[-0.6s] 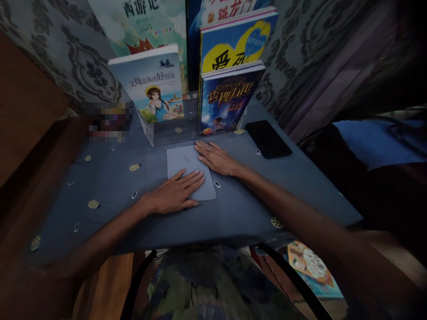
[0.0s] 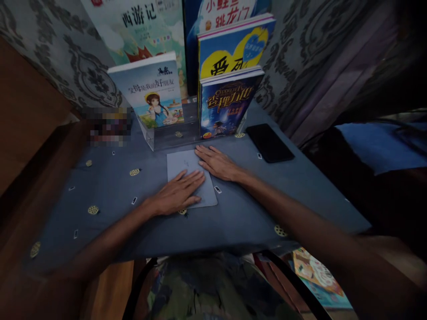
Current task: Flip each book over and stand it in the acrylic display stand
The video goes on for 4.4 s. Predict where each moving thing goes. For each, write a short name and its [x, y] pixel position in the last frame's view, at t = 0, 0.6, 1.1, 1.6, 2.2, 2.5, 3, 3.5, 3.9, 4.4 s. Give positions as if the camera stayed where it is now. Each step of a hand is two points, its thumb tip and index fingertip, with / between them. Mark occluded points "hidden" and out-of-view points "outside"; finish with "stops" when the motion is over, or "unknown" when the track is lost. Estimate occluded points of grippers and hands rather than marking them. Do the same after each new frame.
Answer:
gray-blue notebook: [191, 179] [191, 179] [191, 179] [191, 179] [191, 179] [191, 179] [174, 176] stops
left hand: [201, 200]/[207, 179] [186, 172]/[179, 154] [188, 174]/[179, 154] [187, 173]/[177, 156] [189, 197]/[188, 176] [186, 196]/[183, 176] [181, 186]/[174, 168] [181, 188]/[177, 184] [172, 179]/[174, 183] [177, 185]/[176, 190]
right hand: [199, 163]/[193, 152] [186, 172]/[175, 160] [185, 166]/[192, 151] [188, 180]/[195, 160] [188, 197]/[195, 170] [189, 201]/[196, 174] [177, 223]/[169, 205] [209, 173]/[202, 170] [212, 173]/[205, 170] [200, 182]/[188, 173]

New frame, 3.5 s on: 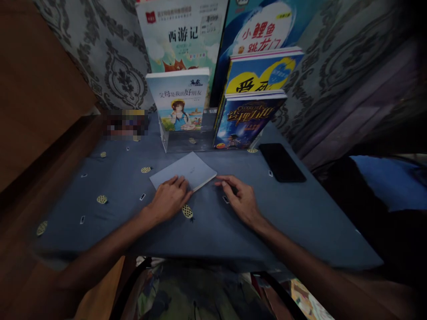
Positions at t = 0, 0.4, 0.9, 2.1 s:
gray-blue notebook: [183, 178] [183, 177] [184, 177] [183, 190]
left hand: [190, 191]/[187, 187] [184, 181]/[184, 186] [188, 188]/[186, 193] [175, 173]/[175, 174]
right hand: [221, 182]/[214, 178] [224, 181]/[217, 178] [212, 188]/[200, 178] [202, 190]/[204, 175]

